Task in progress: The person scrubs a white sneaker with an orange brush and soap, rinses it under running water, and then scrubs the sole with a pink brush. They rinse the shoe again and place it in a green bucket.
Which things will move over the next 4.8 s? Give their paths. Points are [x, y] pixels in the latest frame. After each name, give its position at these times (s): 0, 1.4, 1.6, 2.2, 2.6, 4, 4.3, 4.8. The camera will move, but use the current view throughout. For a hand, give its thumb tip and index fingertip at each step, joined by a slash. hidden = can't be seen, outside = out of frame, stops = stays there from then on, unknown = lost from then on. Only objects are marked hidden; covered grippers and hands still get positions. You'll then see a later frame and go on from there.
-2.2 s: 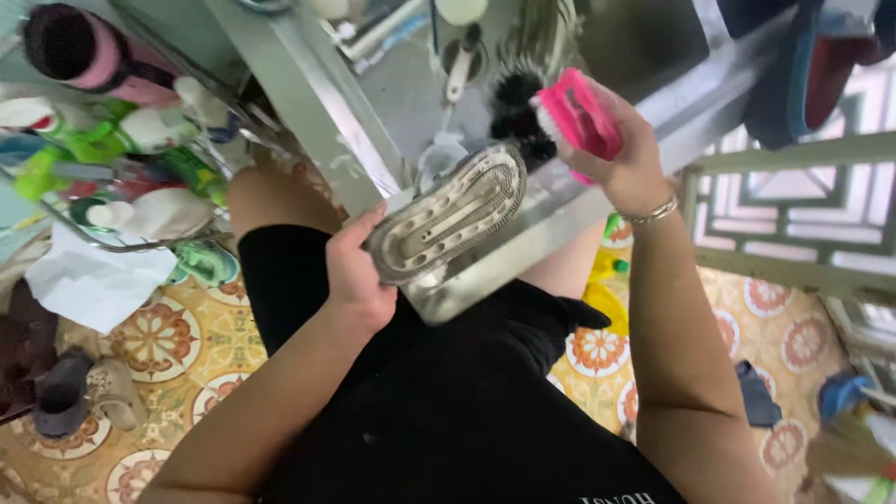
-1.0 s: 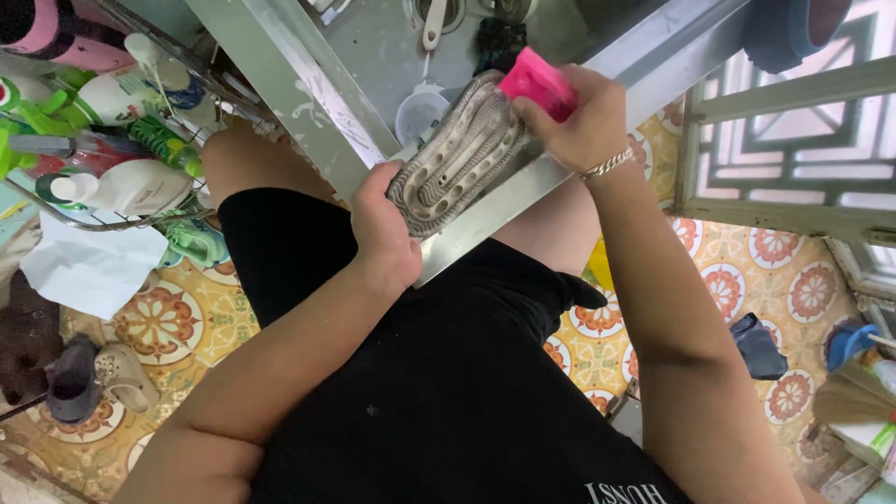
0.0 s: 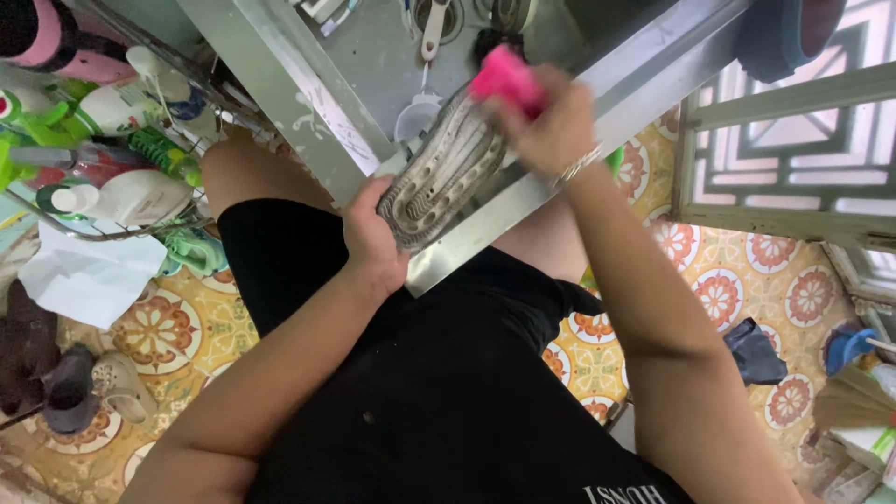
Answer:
white sneaker: [445, 168] [449, 148] [453, 146] [451, 144] [452, 134] [458, 145] [453, 145] [451, 141]
pink scrub brush: [508, 81] [477, 186] [466, 202] [499, 169] [463, 223] [477, 221] [484, 205] [465, 225]
left hand: [382, 179]/[403, 174] [380, 164]/[404, 152] [382, 165]/[405, 154] stops
right hand: [477, 124]/[492, 107] [476, 195]/[500, 177] [461, 212]/[486, 188] [473, 203]/[500, 175] [459, 224]/[480, 200] [471, 228]/[487, 194] [475, 220]/[488, 188] [462, 225]/[471, 200]

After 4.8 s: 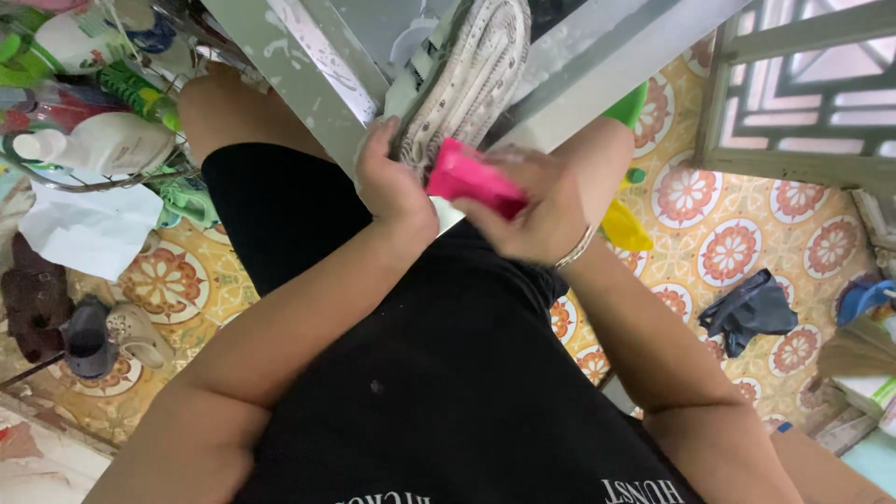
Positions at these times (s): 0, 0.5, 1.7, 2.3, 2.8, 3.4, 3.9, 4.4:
white sneaker: [462, 81] [474, 72] [469, 86] [459, 106] [456, 144] [454, 144] [456, 143] [464, 125]
pink scrub brush: [476, 181] [451, 158] [481, 107] [526, 107] [519, 105] [545, 63] [547, 69] [479, 120]
left hand: [386, 121]/[406, 105] [391, 121]/[410, 105] [397, 101]/[421, 97] [390, 109]/[427, 103] [390, 132]/[417, 127] stops
right hand: [473, 180]/[484, 150] [454, 163]/[477, 130] [455, 149]/[474, 127] [494, 149]/[520, 133] [528, 111]/[558, 118] [535, 82]/[565, 72] [516, 113]/[542, 103] [507, 113]/[532, 102]

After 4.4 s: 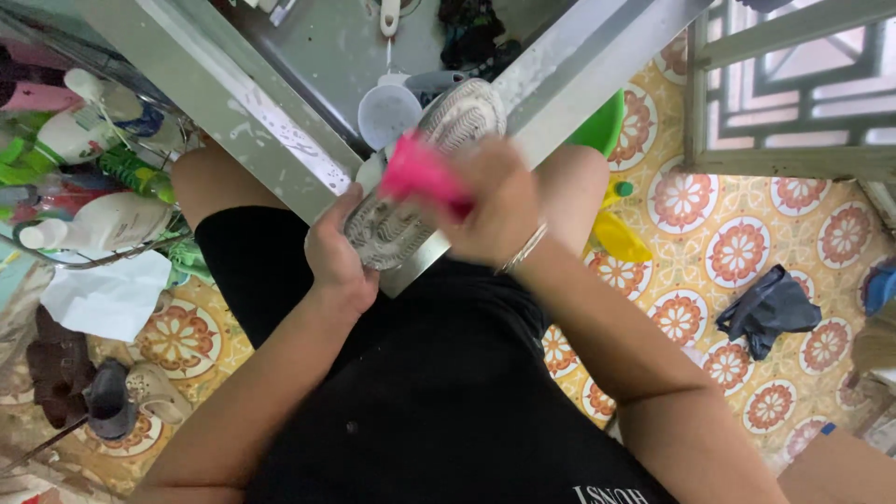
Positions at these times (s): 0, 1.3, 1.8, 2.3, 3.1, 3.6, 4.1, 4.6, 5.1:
white sneaker: [420, 175] [419, 179] [416, 181] [415, 178] [407, 170] [377, 182] [387, 77] [428, 16] outside
pink scrub brush: [424, 175] [447, 165] [453, 115] [463, 106] [486, 54] outside outside stops
left hand: [350, 191]/[372, 183] [349, 193]/[372, 183] [353, 193]/[374, 183] [352, 188]/[373, 178] [338, 180]/[363, 175] [306, 200]/[337, 183] [316, 89]/[351, 70] [343, 38]/[379, 36] outside
right hand: [448, 165]/[471, 152] [445, 177]/[472, 161] [437, 154]/[467, 142] [454, 140]/[472, 127] [477, 76]/[505, 67] outside [641, 209]/[646, 202] outside outside

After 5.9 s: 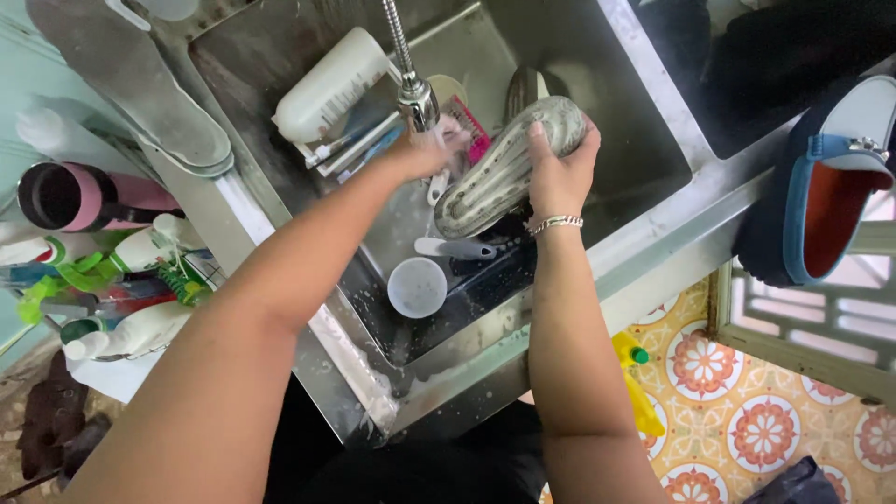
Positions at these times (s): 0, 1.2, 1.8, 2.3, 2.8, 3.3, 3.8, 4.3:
white sneaker: [507, 168] [487, 188] [501, 186] [540, 165] [557, 154] [496, 202] [501, 191] [480, 187]
chrome flexible faucet: [417, 104] [484, 107] [478, 122] hidden hidden hidden hidden hidden
left hand: [468, 142]/[459, 141] [465, 99]/[477, 117] [460, 110]/[463, 122] unknown
right hand: [536, 126]/[572, 113] [537, 130]/[528, 115] [568, 125]/[557, 111] [635, 125]/[619, 108] [655, 121]/[638, 104] [557, 137]/[532, 134] [552, 132]/[513, 122] [545, 117]/[489, 117]

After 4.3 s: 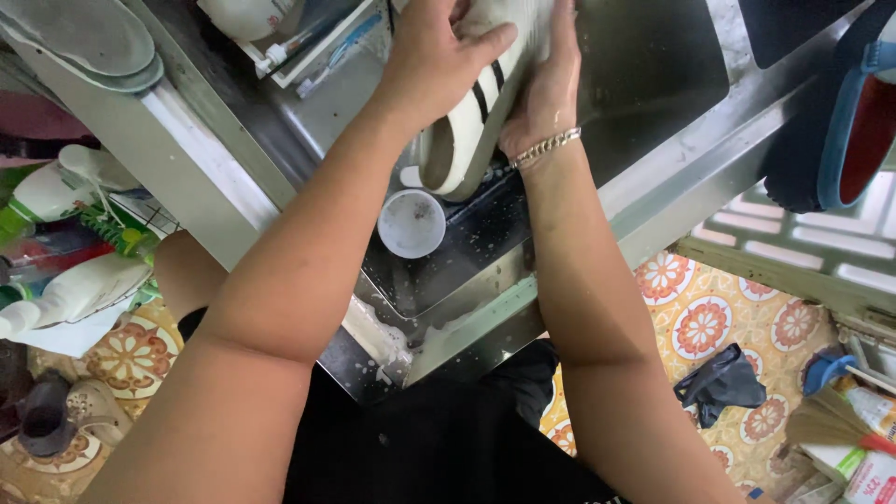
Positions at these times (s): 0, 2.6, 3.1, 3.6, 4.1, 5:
white sneaker: [483, 98] [605, 74] [590, 99] [542, 40] outside outside
left hand: [506, 32]/outside [512, 33]/[539, 62] [524, 42]/[547, 58] [481, 3]/[509, 7] outside outside

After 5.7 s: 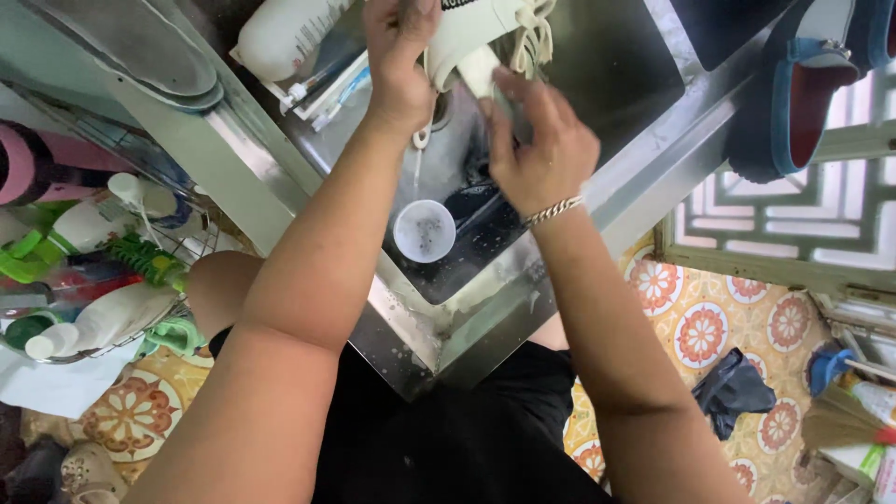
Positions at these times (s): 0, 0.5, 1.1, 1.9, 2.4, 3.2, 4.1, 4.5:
white sneaker: [483, 31] [463, 24] [494, 41] [489, 44] [481, 48] [474, 50] [456, 55] [455, 58]
small white brush with grey handle: [487, 81] [469, 77] [524, 59] [493, 79] [510, 73] [483, 92] [474, 96] [493, 76]
left hand: [425, 4]/[434, 11] [411, 12]/[413, 10] [432, 9]/[445, 36] [423, 12]/[433, 49] [413, 20]/[426, 29] [416, 28]/[430, 33] [402, 35]/[416, 25] [398, 35]/[410, 26]
right hand: [483, 109]/[494, 83] [471, 118]/[487, 104] [502, 98]/[517, 74] [481, 118]/[494, 102] [495, 110]/[509, 90] [476, 119]/[489, 103] [468, 131]/[472, 122] [476, 126]/[491, 117]

